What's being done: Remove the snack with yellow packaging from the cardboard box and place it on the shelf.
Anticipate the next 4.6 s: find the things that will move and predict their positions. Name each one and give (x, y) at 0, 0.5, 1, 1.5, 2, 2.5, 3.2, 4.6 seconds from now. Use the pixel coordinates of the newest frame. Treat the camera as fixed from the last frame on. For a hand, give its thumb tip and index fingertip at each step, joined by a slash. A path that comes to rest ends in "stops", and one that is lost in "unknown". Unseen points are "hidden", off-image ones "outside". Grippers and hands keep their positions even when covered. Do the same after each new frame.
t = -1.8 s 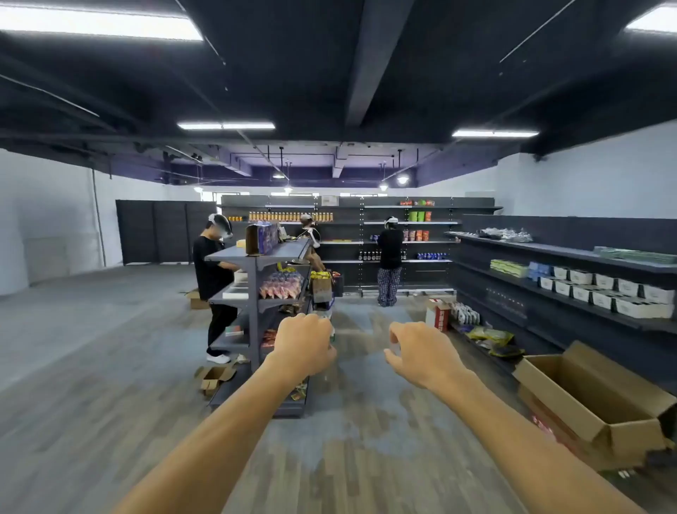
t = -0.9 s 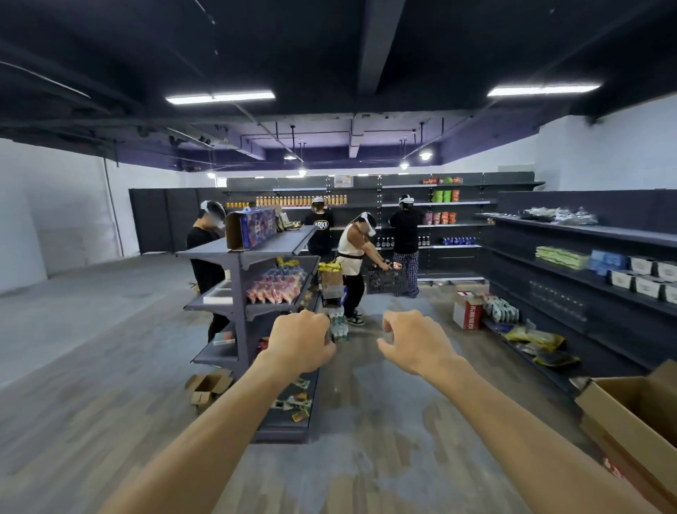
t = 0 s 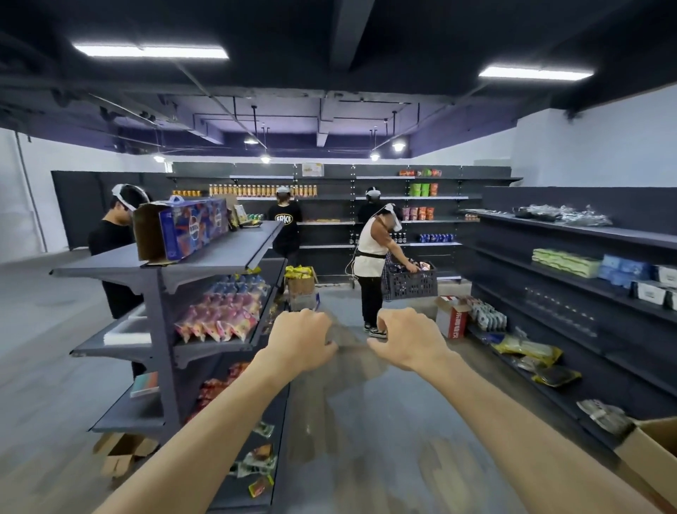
yellow snack bag: hidden hidden hidden hidden hidden hidden (307, 247) (299, 266)
left hand: (335, 337)/(321, 335) (355, 276)/(346, 277) (325, 257)/(320, 257) (313, 244)/(309, 246) (315, 237)/(311, 237) (312, 238)/(309, 237) (301, 254)/(299, 252) (302, 267)/(298, 267)
right hand: (368, 336)/(383, 329) (373, 277)/(380, 274) (340, 255)/(343, 253) (325, 243)/(329, 243) (327, 237)/(329, 235) (320, 239)/(322, 238) (311, 245)/(313, 244) (303, 265)/(301, 264)

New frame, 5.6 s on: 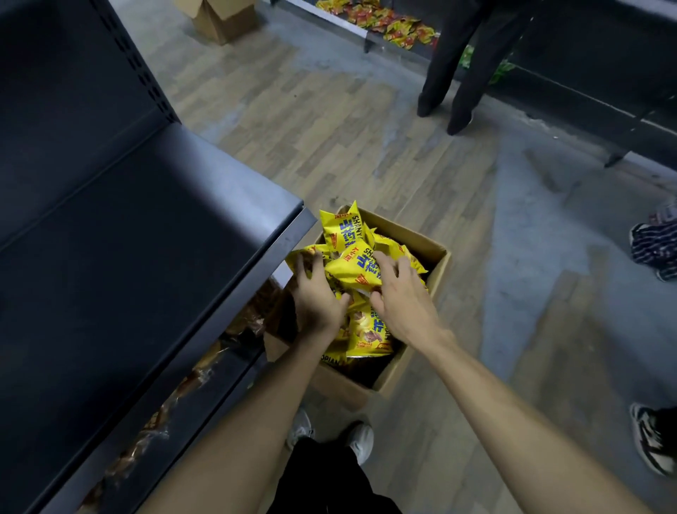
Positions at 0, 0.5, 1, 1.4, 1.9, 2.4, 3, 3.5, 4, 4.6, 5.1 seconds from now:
yellow snack bag: (311, 259) (329, 268) (331, 267) (333, 274) (260, 308) outside hidden outside outside outside outside
yellow snack bag: (357, 267) (367, 262) (367, 260) (378, 257) (313, 248) outside hidden outside outside outside outside
left hand: (350, 295)/(317, 252) (344, 301)/(326, 252) (348, 289)/(327, 255) (346, 299)/(330, 258) (285, 337)/(251, 271) outside unknown
right hand: (374, 291)/(378, 252) (352, 283)/(385, 251) (353, 280)/(385, 247) (367, 284)/(391, 249) (312, 281)/(334, 223) outside unknown

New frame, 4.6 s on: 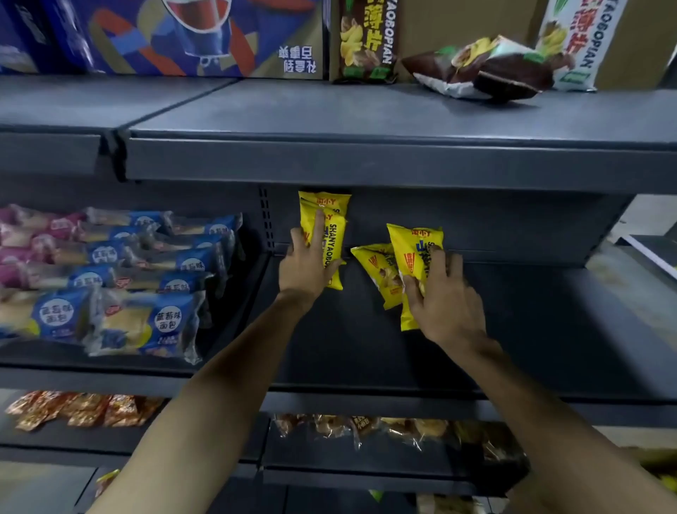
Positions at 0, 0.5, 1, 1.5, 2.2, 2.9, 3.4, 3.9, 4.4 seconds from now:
yellow snack bag: (331, 248) (322, 212) stops
yellow snack bag: (415, 266) (438, 263) (467, 287) (463, 293) (405, 284) (384, 238) (372, 228) (372, 233) (374, 253)
yellow snack bag: (379, 271) (379, 271) (389, 267) (388, 296) (344, 263) (326, 244) (322, 251) (323, 252) (328, 264)
left hand: (341, 261)/(317, 214) (376, 252)/(381, 233) (425, 287)/(400, 271) (418, 312)/(394, 277) (350, 280)/(340, 242) (340, 258)/(301, 224) (337, 266)/(299, 231) (338, 275)/(299, 240) (418, 336)/(419, 301)
right hand: (409, 276)/(432, 255) (436, 265)/(461, 243) (467, 288)/(491, 267) (464, 295)/(489, 273) (396, 289)/(419, 266) (371, 245)/(391, 217) (350, 244)/(373, 219) (359, 267)/(377, 232) (493, 352)/(512, 317)

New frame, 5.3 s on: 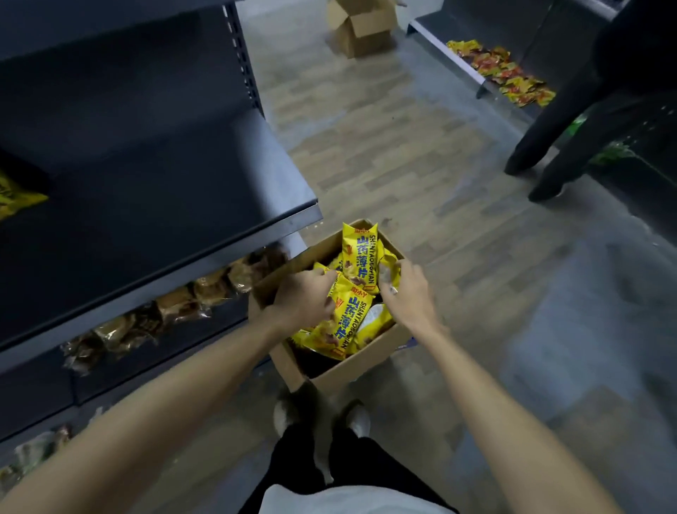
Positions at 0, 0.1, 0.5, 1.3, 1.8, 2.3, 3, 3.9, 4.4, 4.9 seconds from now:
yellow snack bag: (343, 314) (345, 309) (337, 294) (323, 287) (321, 285) (314, 287) (154, 318) outside outside outside
yellow snack bag: (361, 255) (361, 255) (361, 255) (355, 244) (349, 245) (357, 243) (262, 251) outside outside outside
left hand: (330, 298)/(324, 287) (342, 306)/(336, 290) (349, 329)/(347, 295) (326, 312)/(318, 277) (325, 311)/(316, 273) (328, 300)/(309, 266) (189, 315)/(152, 281) outside outside outside
right hand: (383, 277)/(393, 274) (381, 285)/(391, 277) (375, 300)/(387, 281) (345, 258)/(362, 234) (341, 267)/(348, 240) (348, 267)/(361, 238) (248, 292)/(260, 250) outside outside outside

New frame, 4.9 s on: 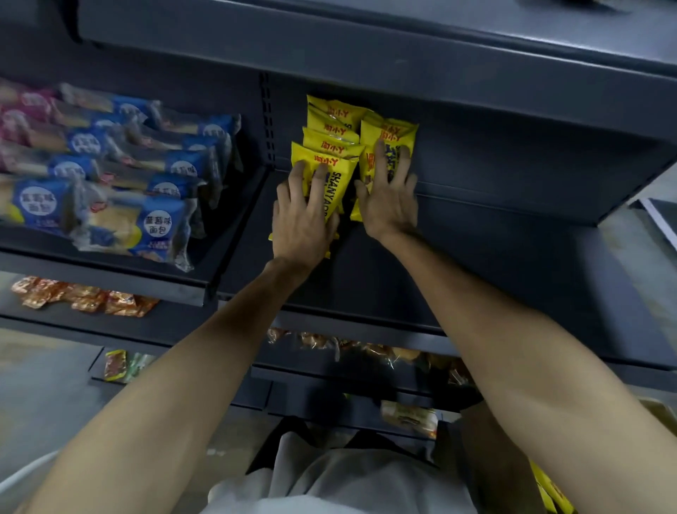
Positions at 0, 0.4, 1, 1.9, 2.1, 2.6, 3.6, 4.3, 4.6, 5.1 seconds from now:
yellow snack bag: (327, 187) (325, 190) (319, 194) (304, 219) stops
yellow snack bag: (385, 157) (383, 164) (381, 183) stops
yellow snack bag: hidden hidden hidden outside outside (644, 511) (597, 460) (595, 454) (609, 457) (618, 448)
yellow snack bag: outside outside outside outside outside outside outside outside outside (660, 474)
left hand: (333, 213)/(319, 170) (333, 207)/(313, 174) (330, 261)/(314, 209) (604, 495)/(581, 477) outside (621, 508)/(625, 475) (597, 494)/(602, 438) (591, 479)/(601, 434) (606, 484)/(606, 435) (621, 479)/(612, 426)
right hand: (358, 180)/(382, 142) (350, 196)/(377, 147) (378, 232)/(389, 202) outside outside outside outside outside outside outside

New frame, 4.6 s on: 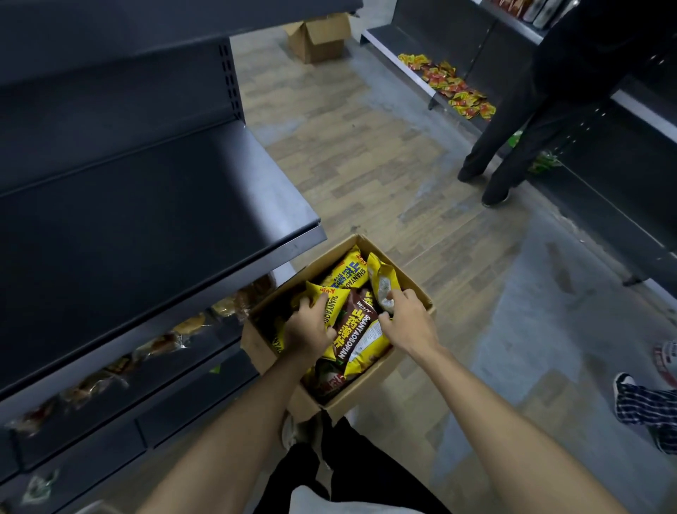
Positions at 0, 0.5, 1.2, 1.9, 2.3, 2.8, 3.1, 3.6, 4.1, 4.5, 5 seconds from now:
yellow snack bag: (329, 305) (318, 303) (318, 312) (302, 299) (284, 312) (263, 327) (260, 321) (254, 325) (119, 463) outside outside
yellow snack bag: (383, 282) (380, 282) (362, 285) (336, 273) (328, 287) (320, 290) (320, 288) (316, 290) (227, 356) (52, 346) (1, 271)
left hand: (332, 327)/(323, 291) (327, 322)/(311, 289) (329, 332)/(307, 300) (312, 325)/(290, 295) (298, 332)/(270, 310) (290, 346)/(245, 317) (281, 331)/(253, 311) (263, 345)/(242, 308) (133, 505)/(102, 463) outside outside
right hand: (384, 312)/(390, 298) (382, 303)/(385, 283) (363, 306)/(358, 289) (335, 294)/(333, 263) (323, 308)/(334, 271) (315, 320)/(325, 273) (322, 320)/(324, 277) (315, 324)/(324, 278) (227, 414)/(240, 358) (51, 432)/(56, 347) outside

